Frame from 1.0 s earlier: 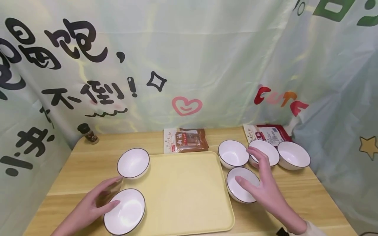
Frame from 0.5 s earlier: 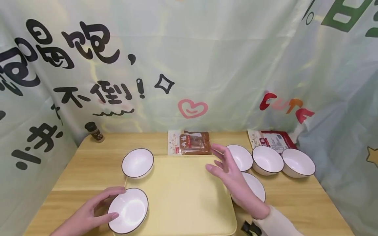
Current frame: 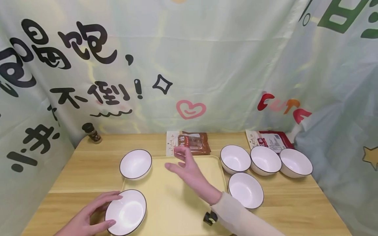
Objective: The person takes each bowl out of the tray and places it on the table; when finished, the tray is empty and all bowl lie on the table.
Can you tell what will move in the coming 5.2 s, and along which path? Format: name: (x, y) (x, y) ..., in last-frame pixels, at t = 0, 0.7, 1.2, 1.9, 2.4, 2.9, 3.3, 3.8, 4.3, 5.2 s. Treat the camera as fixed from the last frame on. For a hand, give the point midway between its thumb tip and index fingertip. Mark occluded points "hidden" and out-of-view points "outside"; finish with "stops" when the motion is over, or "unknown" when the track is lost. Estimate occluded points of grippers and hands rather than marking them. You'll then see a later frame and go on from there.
white bowl with dark rim: (136, 165) (136, 164) (134, 164) (138, 162) (143, 159) (162, 156) (188, 152) (224, 147) (261, 153) (291, 189)
right hand: (174, 156) (143, 162) (138, 164) (141, 163) (146, 160) (166, 156) (191, 152) (229, 147) (266, 151) (297, 188)

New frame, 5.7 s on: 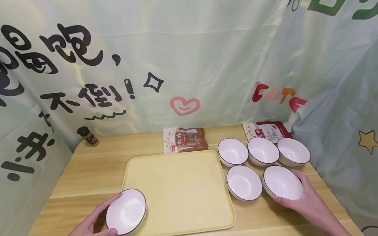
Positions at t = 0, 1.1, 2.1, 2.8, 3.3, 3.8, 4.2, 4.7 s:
left hand: (123, 211) (122, 211) (116, 184) (127, 179) stops
right hand: (290, 182) (286, 180) (247, 165) (188, 182) (147, 202) (131, 211) (130, 213) (133, 214)

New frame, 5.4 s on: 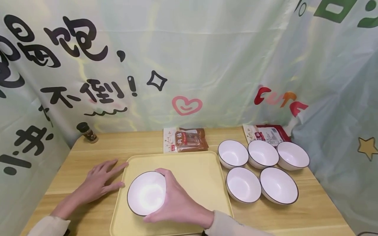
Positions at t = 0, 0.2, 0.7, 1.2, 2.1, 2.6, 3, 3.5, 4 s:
white bowl with dark rim: (147, 193) (155, 187) (180, 169) (211, 158) (281, 155) (312, 165) (319, 176) (318, 183) (317, 186)
right hand: (152, 194) (160, 188) (184, 170) (216, 158) (287, 155) (320, 164) (329, 174) (326, 182) (321, 184)

